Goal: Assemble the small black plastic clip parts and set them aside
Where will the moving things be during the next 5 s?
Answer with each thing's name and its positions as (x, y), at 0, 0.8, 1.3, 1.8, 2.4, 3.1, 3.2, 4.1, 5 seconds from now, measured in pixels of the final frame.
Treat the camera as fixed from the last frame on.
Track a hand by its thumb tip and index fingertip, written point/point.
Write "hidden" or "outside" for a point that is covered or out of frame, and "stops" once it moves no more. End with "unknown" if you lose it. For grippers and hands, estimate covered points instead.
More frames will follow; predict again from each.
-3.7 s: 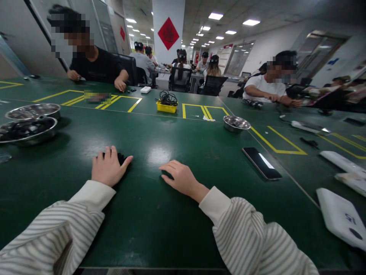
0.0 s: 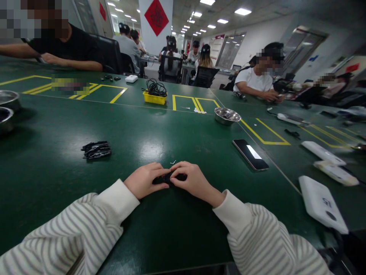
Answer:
black plastic clip: (166, 180) (172, 179) (174, 181) (175, 180) (173, 179) (171, 178) stops
right hand: (173, 180)/(172, 181) (173, 180)/(172, 182) (177, 164)/(177, 165) (191, 174)/(189, 174) (174, 180)/(173, 181) (174, 169)/(175, 172) (175, 160)/(174, 163) (180, 174)/(178, 176) (175, 181)/(174, 177)

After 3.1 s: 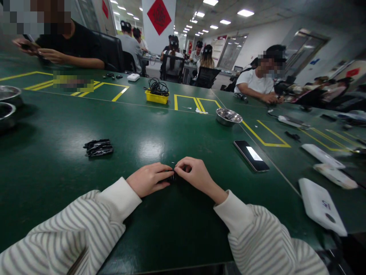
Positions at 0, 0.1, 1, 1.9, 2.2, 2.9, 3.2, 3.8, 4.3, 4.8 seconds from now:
black plastic clip: (173, 177) (174, 176) (174, 174) (174, 175) (176, 173) (221, 162) (232, 161) (238, 158) stops
black plastic clip: (100, 151) (100, 151) (100, 151) (100, 151) (100, 151) (100, 151) (100, 151) (100, 151) (145, 157) (177, 164)
left hand: (169, 183)/(175, 175) (168, 183)/(175, 176) (167, 181)/(173, 173) (167, 180)/(173, 173) (169, 178)/(174, 172) (219, 168)/(223, 163) (221, 165)/(227, 155) (112, 160)/(105, 141) (150, 177)/(148, 156) (170, 169)/(174, 159)
right hand: (176, 168)/(176, 171) (176, 159)/(175, 163) (182, 173)/(180, 176) (177, 181)/(175, 176) (180, 178)/(177, 176) (225, 164)/(223, 165) (229, 161)/(227, 159) (235, 160)/(241, 155) (203, 165)/(201, 159) (182, 168)/(179, 157)

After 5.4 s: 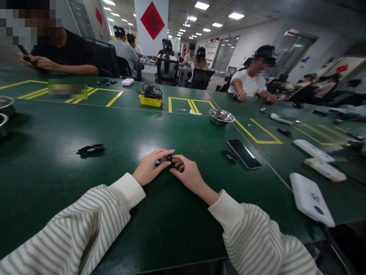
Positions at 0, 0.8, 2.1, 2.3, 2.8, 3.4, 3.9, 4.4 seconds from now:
black plastic clip: (171, 161) (161, 160) (163, 180) (162, 180) (162, 180) (169, 180) (169, 180) (167, 178)
left hand: (170, 162)/(175, 152) (166, 164)/(169, 154) (165, 186)/(169, 175) (166, 185)/(169, 175) stops
right hand: (171, 171)/(170, 158) (176, 168)/(175, 166) (168, 180)/(167, 182) (168, 181)/(167, 182) (168, 181)/(167, 182) (178, 169)/(178, 168) (190, 175)/(189, 176) (169, 178)/(167, 178)

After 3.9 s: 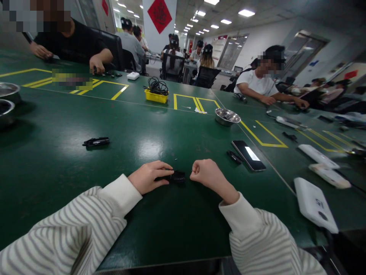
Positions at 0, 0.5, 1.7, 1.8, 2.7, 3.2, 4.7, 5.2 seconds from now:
black plastic clip: (174, 177) (172, 175) (173, 176) (173, 175) (172, 175) (172, 174) (169, 158) (173, 170)
left hand: (168, 181)/(175, 174) (168, 180)/(175, 173) (168, 180)/(174, 173) (168, 180)/(174, 173) (169, 180)/(174, 173) (168, 180)/(174, 173) (163, 162)/(164, 158) (166, 176)/(172, 169)
right hand: (195, 174)/(194, 175) (174, 175)/(172, 175) (180, 160)/(179, 162) (183, 161)/(182, 163) (177, 175)/(176, 176) (177, 176)/(176, 177) (175, 178)/(174, 175) (182, 171)/(181, 172)

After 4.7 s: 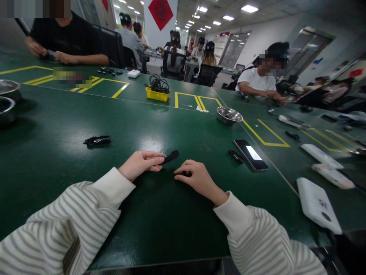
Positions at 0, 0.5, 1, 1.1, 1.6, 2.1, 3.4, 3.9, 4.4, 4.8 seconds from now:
black plastic clip: (170, 157) (175, 169) (173, 169) (173, 169) (173, 169) (179, 167) (238, 160) (234, 158) stops
black plastic clip: (97, 141) (97, 141) (97, 141) (97, 141) (97, 141) (97, 141) (108, 142) (154, 152) (175, 160) (178, 159)
left hand: (164, 161)/(165, 157) (167, 174)/(173, 168) (168, 175)/(174, 168) (169, 175)/(174, 169) (169, 174)/(174, 168) (174, 172)/(179, 166) (118, 140)/(110, 127) (160, 161)/(158, 143) (170, 165)/(173, 150) (175, 162)/(178, 151)
right hand: (176, 177)/(175, 174) (183, 170)/(182, 171) (177, 169)/(176, 171) (177, 169)/(176, 172) (177, 176)/(174, 171) (184, 172)/(179, 169) (233, 164)/(237, 161) (189, 163)/(188, 159) (179, 169)/(177, 158) (178, 167)/(175, 157)

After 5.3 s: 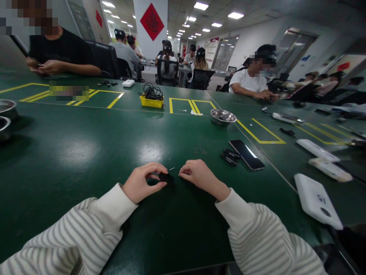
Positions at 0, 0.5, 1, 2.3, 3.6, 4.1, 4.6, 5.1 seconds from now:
left hand: (164, 183)/(167, 176) (166, 188)/(172, 179) (167, 188)/(173, 178) (168, 188)/(175, 181) (167, 188)/(174, 180) stops
right hand: (182, 175)/(180, 176) (177, 178)/(175, 179) (171, 184)/(170, 184) (179, 173)/(180, 175) (173, 183)/(172, 185) (183, 166)/(182, 165) (179, 169)/(179, 169) (183, 173)/(181, 174)

